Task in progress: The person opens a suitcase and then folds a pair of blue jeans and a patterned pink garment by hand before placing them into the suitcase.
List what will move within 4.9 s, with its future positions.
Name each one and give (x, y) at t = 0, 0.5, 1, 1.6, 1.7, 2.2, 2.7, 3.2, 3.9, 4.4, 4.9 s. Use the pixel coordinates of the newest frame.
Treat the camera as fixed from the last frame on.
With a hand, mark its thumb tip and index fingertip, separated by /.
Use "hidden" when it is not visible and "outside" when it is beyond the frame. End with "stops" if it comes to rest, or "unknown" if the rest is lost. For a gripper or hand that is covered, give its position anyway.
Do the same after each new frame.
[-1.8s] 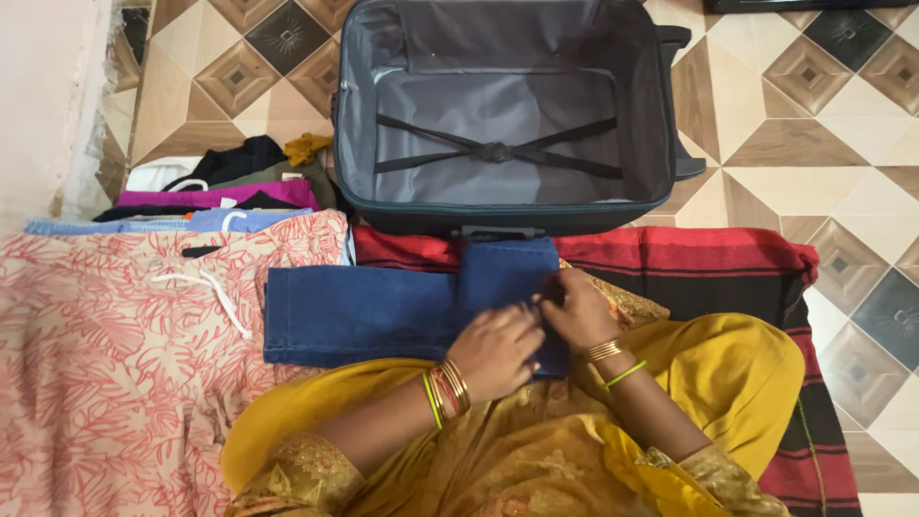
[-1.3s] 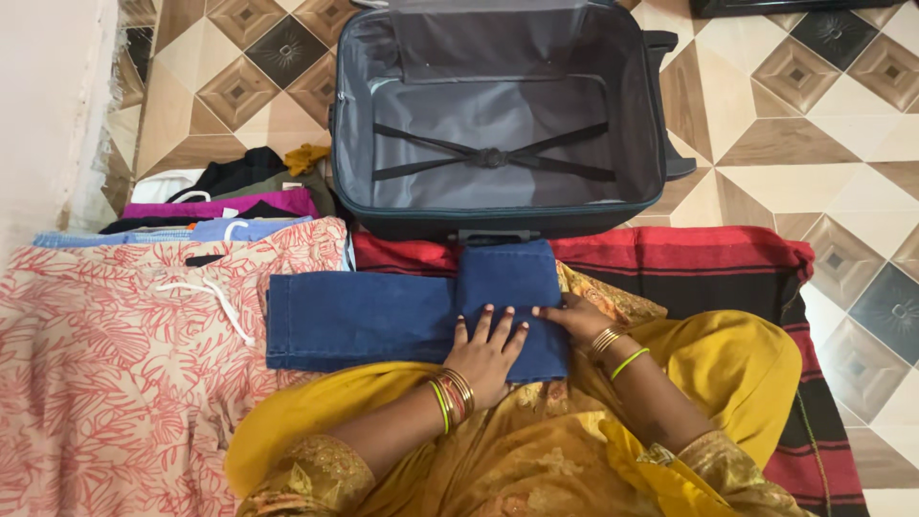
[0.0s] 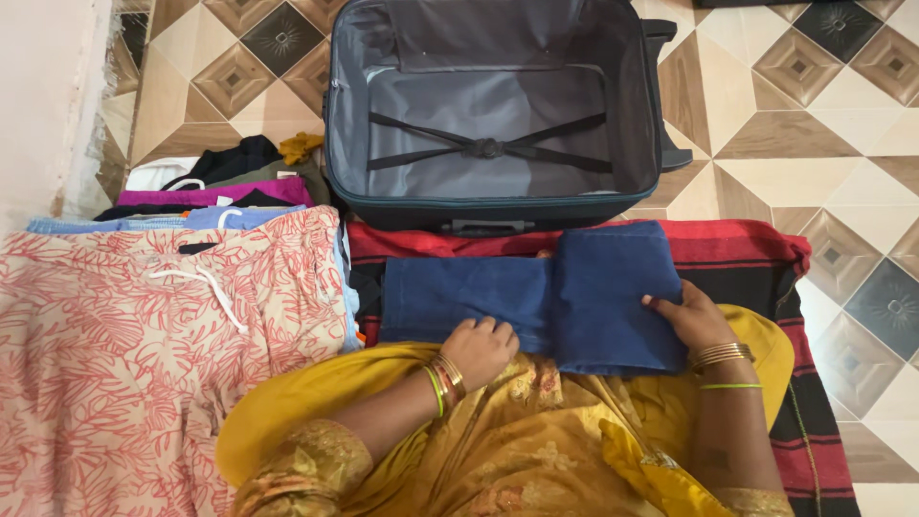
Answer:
blue jeans: (572, 304) (578, 305) (577, 305) (541, 297) (534, 297) (500, 284) (499, 303) (498, 304) (509, 303) (559, 305) (562, 304)
left hand: (506, 352)/(504, 345) (497, 383)/(522, 341) (515, 397)/(527, 337) (516, 301)/(517, 288) (508, 294)/(514, 283) (481, 285)/(478, 292) (470, 294)/(460, 289) (465, 300)/(442, 293) (464, 297)/(447, 279) (465, 289)/(442, 284) (469, 291)/(465, 280)
right hand: (647, 299)/(650, 289) (656, 298)/(666, 287) (639, 299)/(666, 280) (543, 312)/(573, 294) (526, 312)/(553, 296) (474, 340)/(487, 301) (554, 257)/(558, 247) (544, 259)/(558, 262) (541, 298)/(543, 280) (599, 302)/(603, 288) (607, 303)/(608, 289)

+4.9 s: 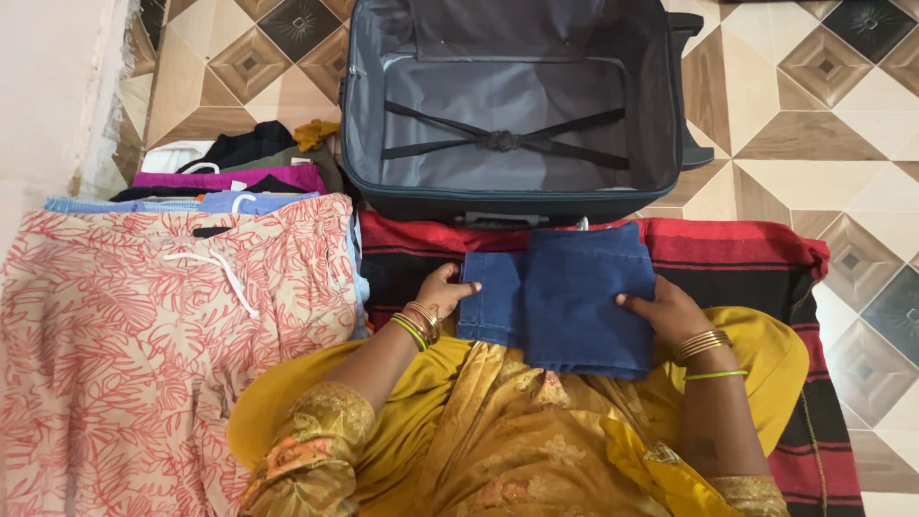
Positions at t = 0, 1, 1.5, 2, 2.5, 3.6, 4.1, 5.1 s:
blue jeans: (574, 300) (581, 296) (580, 301) (584, 301) (603, 285) (563, 280) (553, 227) (474, 123)
left hand: (480, 284)/(476, 273) (555, 372)/(563, 311) (553, 364)/(575, 336) (566, 353)/(580, 324) (560, 311)/(577, 280) (498, 305)/(507, 264) (478, 261)/(477, 215) (419, 140)/(402, 112)
right hand: (620, 301)/(622, 286) (614, 291)/(619, 280) (616, 293)/(611, 288) (629, 292)/(609, 296) (663, 265)/(625, 266) (621, 311)/(604, 278) (607, 240)/(606, 209) (508, 108)/(508, 99)

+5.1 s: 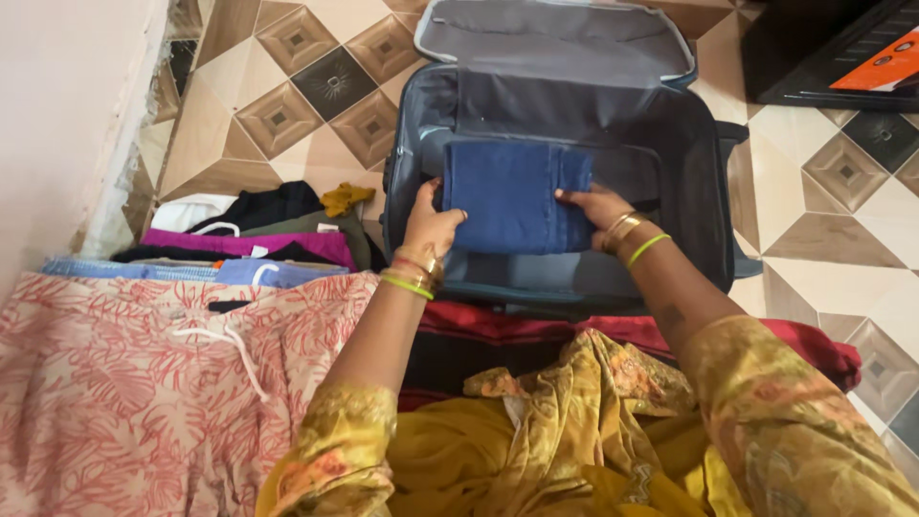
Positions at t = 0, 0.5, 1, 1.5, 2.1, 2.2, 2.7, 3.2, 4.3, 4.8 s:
blue jeans: (514, 197) (486, 150) (477, 166) (473, 164) stops
pink leaf-patterned pants: (158, 409) (158, 409) (158, 409) (158, 409) (158, 409) (158, 409) (158, 409) (158, 409) (158, 409) (135, 451)
left hand: (463, 213)/(446, 182) (432, 167)/(422, 124) (443, 183)/(420, 143) (460, 197)/(453, 158) (457, 196)/(450, 156) (448, 187)/(445, 157) (345, 246)/(331, 230) (282, 317)/(248, 281) (320, 309)/(334, 273) (324, 318)/(324, 280)
right hand: (559, 194)/(557, 183) (520, 150)/(520, 141) (507, 166)/(542, 152) (504, 170)/(542, 152) (571, 329)/(585, 303) (556, 395)/(563, 362) (529, 417)/(532, 400) stops

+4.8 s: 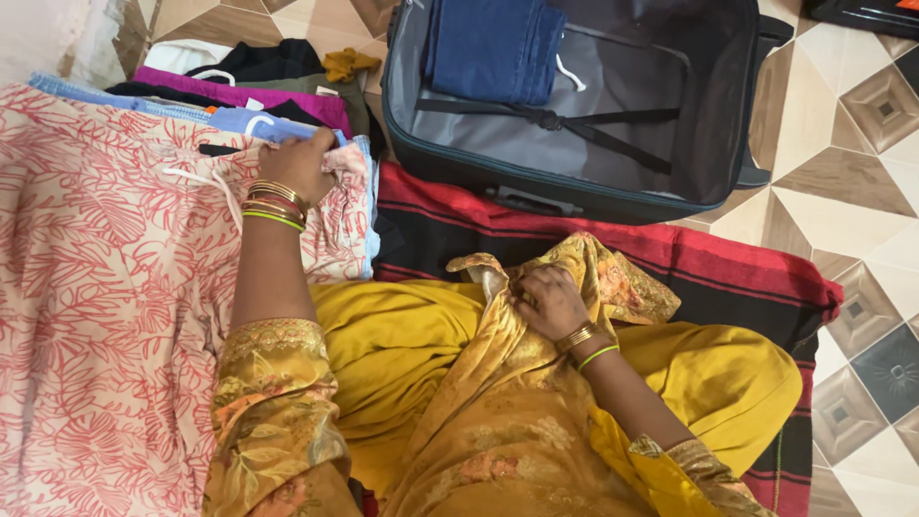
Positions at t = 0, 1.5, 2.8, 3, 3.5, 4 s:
pink leaf-patterned pants: (141, 284) (167, 335) (138, 355) (135, 343) (156, 309) (185, 302)
left hand: (331, 180)/(334, 142) (460, 273)/(470, 237) (208, 179)/(165, 167) (193, 165)/(158, 150) (125, 95)/(90, 79) (315, 129)/(276, 114)
right hand: (514, 302)/(521, 288) (483, 287)/(473, 272) (475, 278)/(470, 266) (488, 267)/(485, 257) (559, 237)/(557, 226) (549, 245)/(548, 242)

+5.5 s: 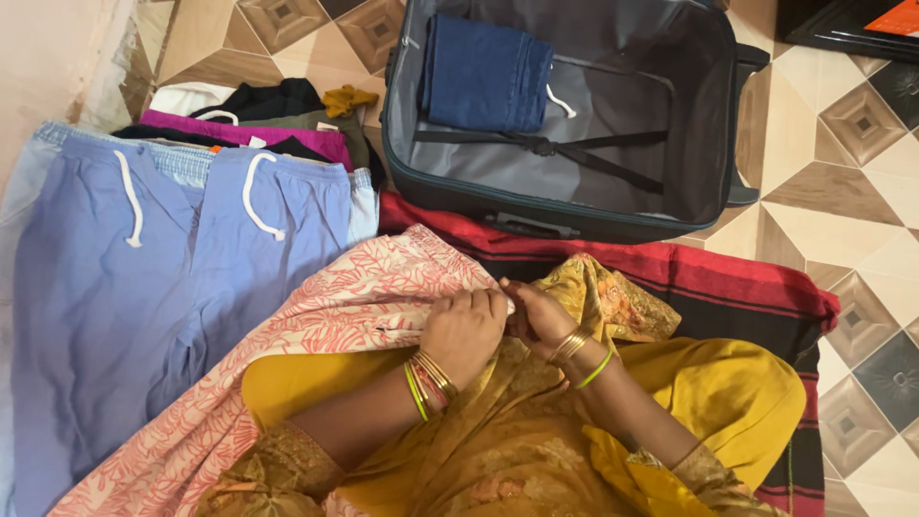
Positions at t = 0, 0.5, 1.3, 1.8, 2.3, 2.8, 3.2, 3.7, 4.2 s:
pink leaf-patterned pants: (294, 327) (297, 325) (298, 328) (274, 342) (272, 342) (269, 344) (257, 346) (309, 322) (316, 293)
left hand: (492, 314)/(488, 298) (510, 364)/(504, 351) (507, 356)/(500, 357) (405, 255)/(410, 241) (405, 250)/(403, 251) (421, 235)/(409, 234) (414, 283)/(417, 233) (369, 280)/(377, 226) (256, 324)/(261, 314)
right hand: (509, 278)/(497, 292) (458, 265)/(445, 280) (430, 285)/(436, 247) (439, 290)/(451, 244) (440, 296)/(452, 239) (433, 295)/(442, 256) (449, 277)/(441, 253) (425, 249)/(409, 232) (428, 187)/(397, 158)

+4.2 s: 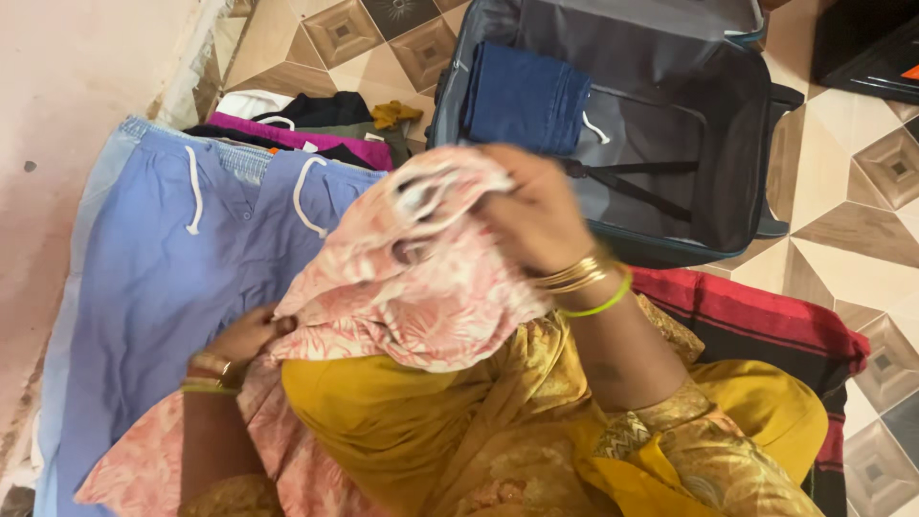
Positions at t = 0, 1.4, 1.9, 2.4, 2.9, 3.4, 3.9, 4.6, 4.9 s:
pink leaf-patterned pants: (359, 294) (512, 260) (545, 269) (556, 289) (541, 288) (537, 288) (540, 292) (538, 333) (537, 329)
left hand: (295, 321)/(299, 313) (348, 224)/(332, 181) (368, 200)/(382, 171) (385, 239)/(389, 214) (401, 206)/(428, 190) (409, 204)/(407, 188) (386, 194)/(392, 184) (303, 395)/(335, 362) (321, 221)/(327, 209)
right hand: (480, 201)/(455, 173) (771, 296)/(760, 289) (840, 319)/(833, 301) (811, 360)/(801, 358) (783, 326)/(771, 324) (777, 332)/(769, 321) (783, 326)/(771, 324) (795, 330)/(785, 326) (790, 329)/(775, 323)

